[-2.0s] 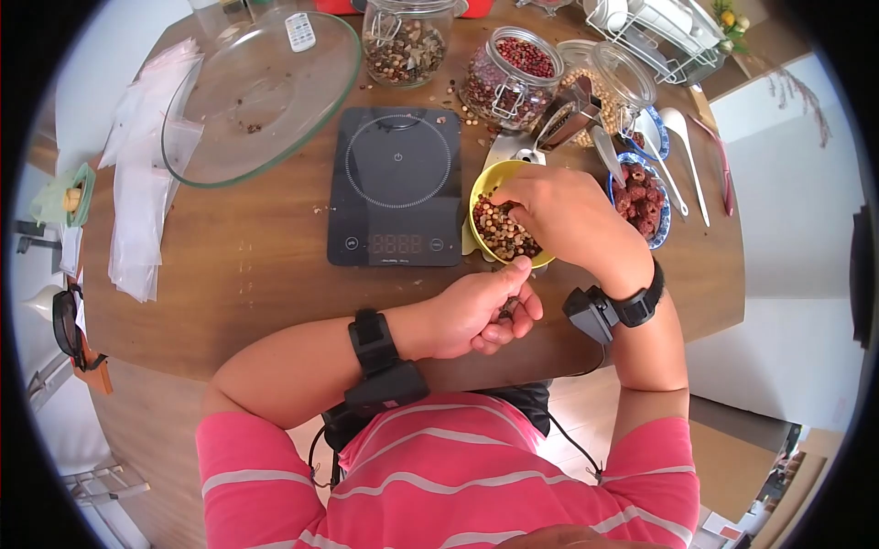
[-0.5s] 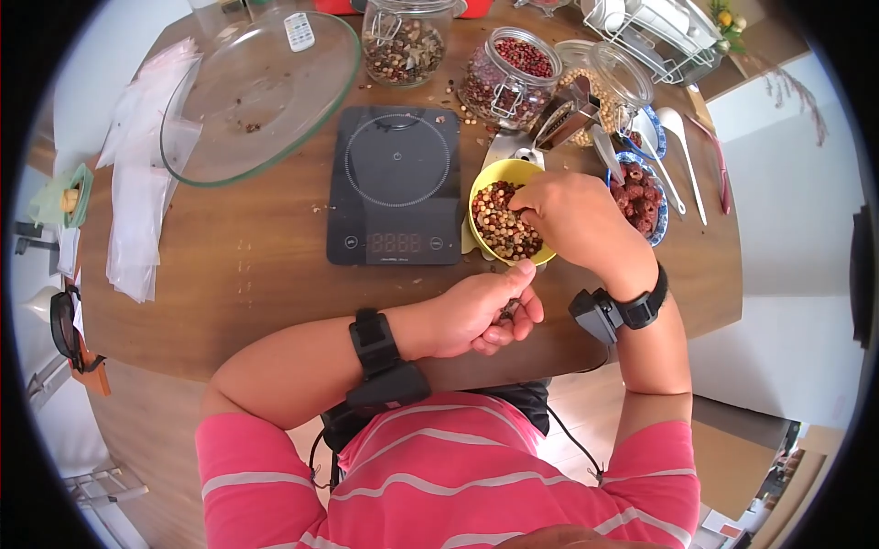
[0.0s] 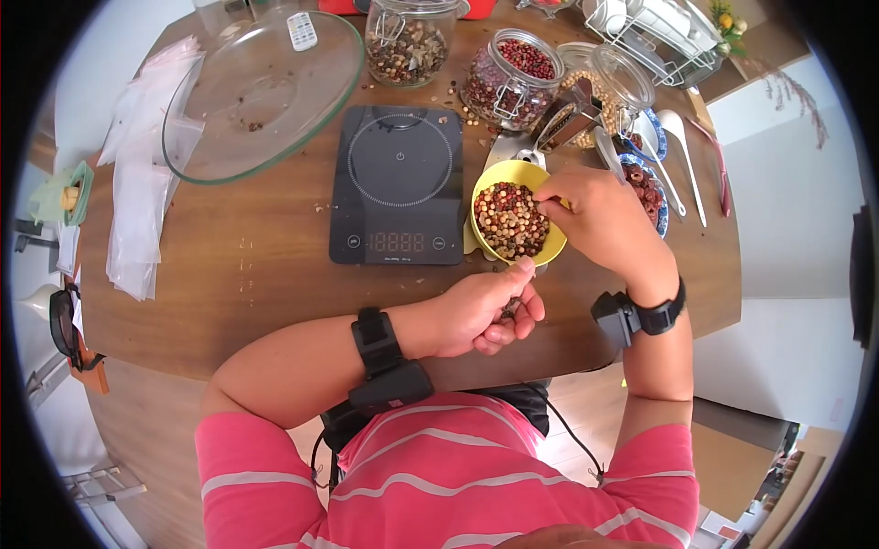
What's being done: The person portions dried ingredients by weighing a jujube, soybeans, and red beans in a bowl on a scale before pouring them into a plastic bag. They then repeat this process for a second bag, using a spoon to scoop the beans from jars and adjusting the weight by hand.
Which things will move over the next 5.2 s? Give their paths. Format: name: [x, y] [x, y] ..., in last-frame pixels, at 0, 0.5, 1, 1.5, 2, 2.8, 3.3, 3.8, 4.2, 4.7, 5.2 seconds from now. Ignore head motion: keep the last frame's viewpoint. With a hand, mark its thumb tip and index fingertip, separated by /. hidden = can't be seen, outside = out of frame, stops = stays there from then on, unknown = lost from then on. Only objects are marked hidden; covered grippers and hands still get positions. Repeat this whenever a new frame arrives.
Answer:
left hand: [525, 252]/[535, 317] [523, 249]/[534, 312] [528, 262]/[535, 319] [530, 264]/[535, 321] [530, 264]/[535, 321] [531, 269]/[535, 324] [526, 256]/[534, 317] [511, 240]/[533, 301] [516, 243]/[532, 305] [511, 242]/[542, 301] [509, 237]/[544, 301]
right hand: [552, 206]/[549, 200] [542, 246]/[534, 233] [528, 196]/[527, 192] [523, 202]/[510, 199] [541, 191]/[536, 186] [512, 201]/[507, 196] [553, 226]/[548, 214] [529, 301]/[519, 294] [532, 307]/[520, 294] [512, 308]/[517, 300] [520, 306]/[524, 300]

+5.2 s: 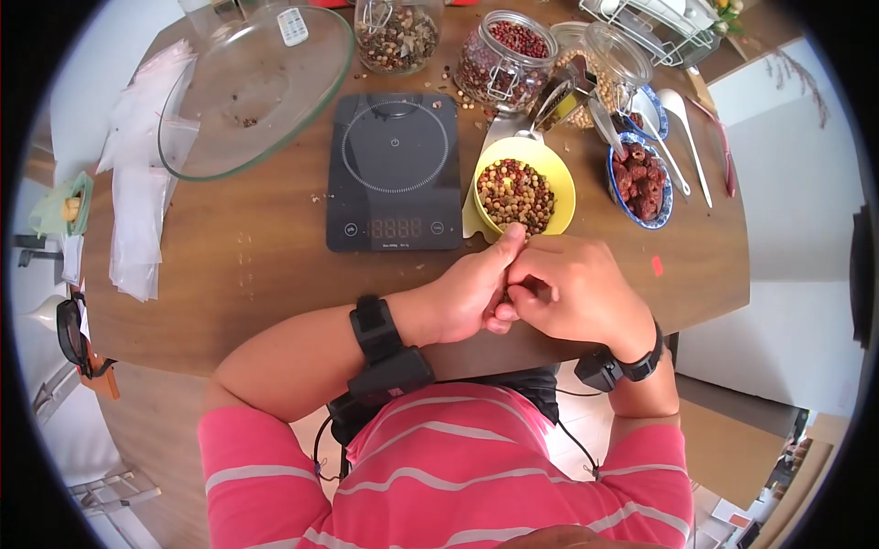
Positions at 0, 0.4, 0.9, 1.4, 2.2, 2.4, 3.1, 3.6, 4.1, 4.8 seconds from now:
left hand: [508, 219]/[547, 283] [523, 230]/[542, 300] [532, 241]/[542, 308] [530, 239]/[542, 306] [528, 239]/[539, 302] [527, 238]/[538, 301] [521, 235]/[539, 296] [533, 251]/[540, 308] unknown
right hand: [523, 289]/[526, 282] [533, 174]/[531, 168] [503, 174]/[509, 169] [525, 173]/[532, 172] [517, 200]/[507, 191] [525, 195]/[518, 187] [546, 220]/[542, 206] [523, 218]/[516, 205] [533, 200]/[534, 190] [507, 212]/[501, 202]

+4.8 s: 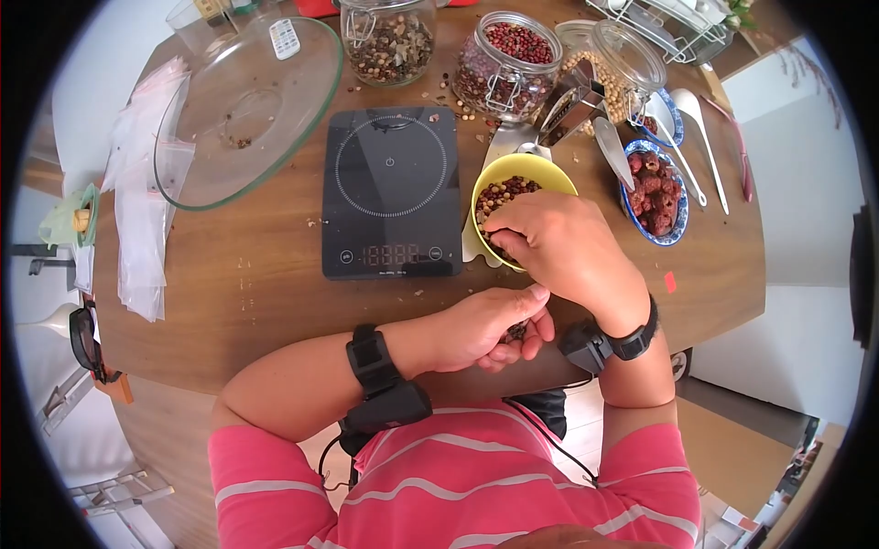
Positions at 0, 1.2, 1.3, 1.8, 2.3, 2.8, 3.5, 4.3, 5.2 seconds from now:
right hand: [508, 236]/[502, 226] [513, 220]/[495, 205] [518, 216]/[503, 203] [511, 225]/[500, 213] [539, 211]/[533, 203] [544, 295]/[536, 284] [515, 240]/[496, 213] [537, 229]/[528, 216] [542, 214]/[540, 200]

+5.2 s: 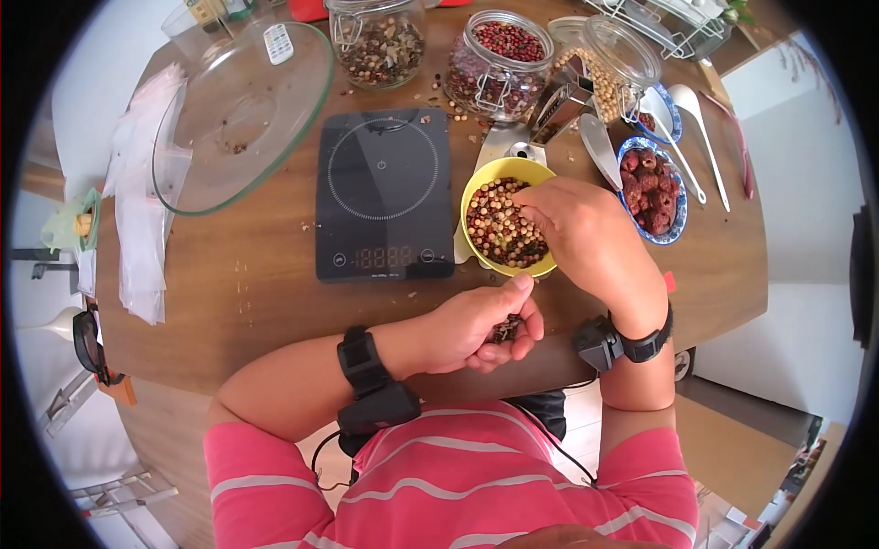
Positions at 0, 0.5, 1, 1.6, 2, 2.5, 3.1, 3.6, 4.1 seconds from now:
handful of dark dried beans and bits: [504, 329] [504, 331] [505, 330] [493, 326] [503, 340] outside hidden hidden hidden
left hand: [520, 268]/[534, 338] [521, 268]/[536, 338] [518, 265]/[533, 338] [498, 242]/[528, 316] [534, 305]/[536, 337] outside outside [404, 15]/[414, 5] [382, 226]/[386, 232]
right hand: [533, 215]/[531, 200] [513, 232]/[510, 225] [529, 219]/[530, 214] [521, 325]/[498, 319] [563, 198]/[556, 187] [568, 178]/[560, 170] [574, 177]/[565, 170] [567, 176]/[559, 170] [559, 178]/[556, 173]

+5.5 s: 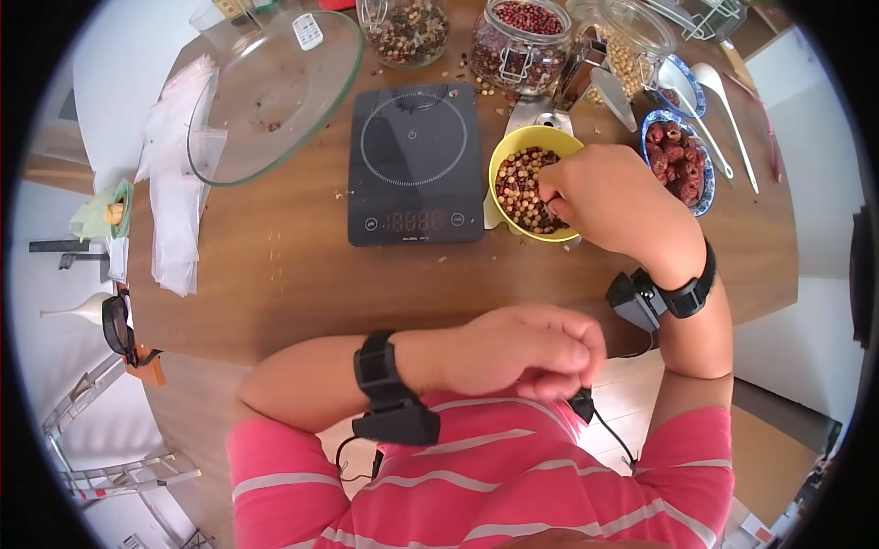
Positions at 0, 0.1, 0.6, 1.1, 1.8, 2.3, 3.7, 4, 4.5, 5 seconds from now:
small bunch of dark dried beans and bits: hidden hidden hidden hidden [560, 191] [534, 289] [531, 288] [530, 291] [531, 294] [531, 286]
left hand: [583, 358]/[583, 387] [570, 319]/[573, 350] [524, 224]/[568, 278] [533, 231]/[564, 290] [525, 223]/[565, 288] [535, 232]/[562, 296] [525, 225]/[567, 287] [525, 227]/[566, 292] [528, 229]/[567, 296] [520, 217]/[565, 282]
right hand: [565, 200]/[567, 198] [569, 196]/[574, 194] [582, 254]/[576, 234] [554, 215]/[546, 197] [581, 194]/[572, 179] [572, 210]/[567, 195] [540, 219]/[533, 204] [544, 200]/[537, 191] [562, 181]/[559, 170] [557, 275]/[545, 257]

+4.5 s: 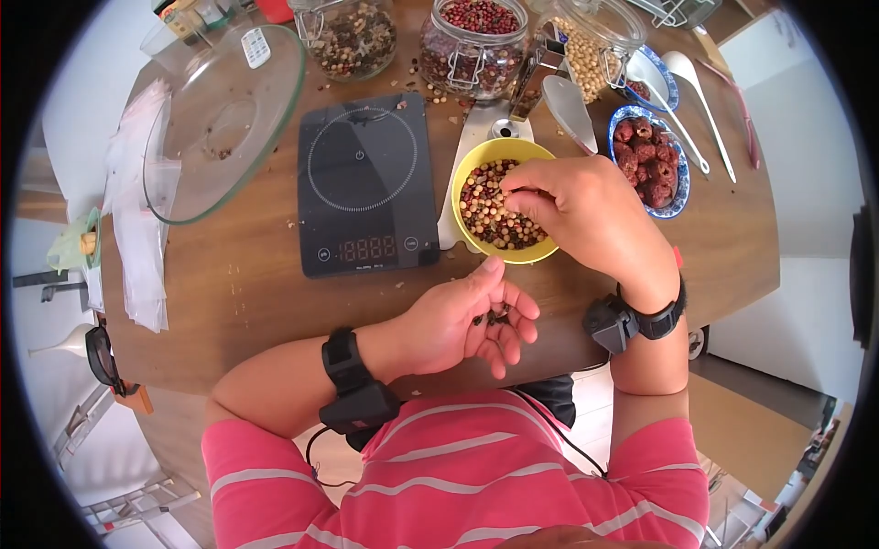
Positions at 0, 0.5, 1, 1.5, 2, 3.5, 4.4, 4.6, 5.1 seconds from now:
left hand: [485, 250]/[532, 316] [475, 239]/[528, 303] [484, 248]/[532, 308] [478, 237]/[544, 274] [476, 240]/[540, 269] [536, 326]/[502, 363] [532, 320]/[502, 357] [531, 317]/[504, 356] [528, 306]/[507, 354]
right hand: [520, 197]/[516, 186] [516, 303]/[501, 286] [512, 201]/[504, 185] [516, 312]/[529, 301] [506, 316]/[509, 306] [500, 214]/[490, 200] [505, 203]/[504, 198] [515, 199]/[509, 194] [508, 205]/[499, 193]

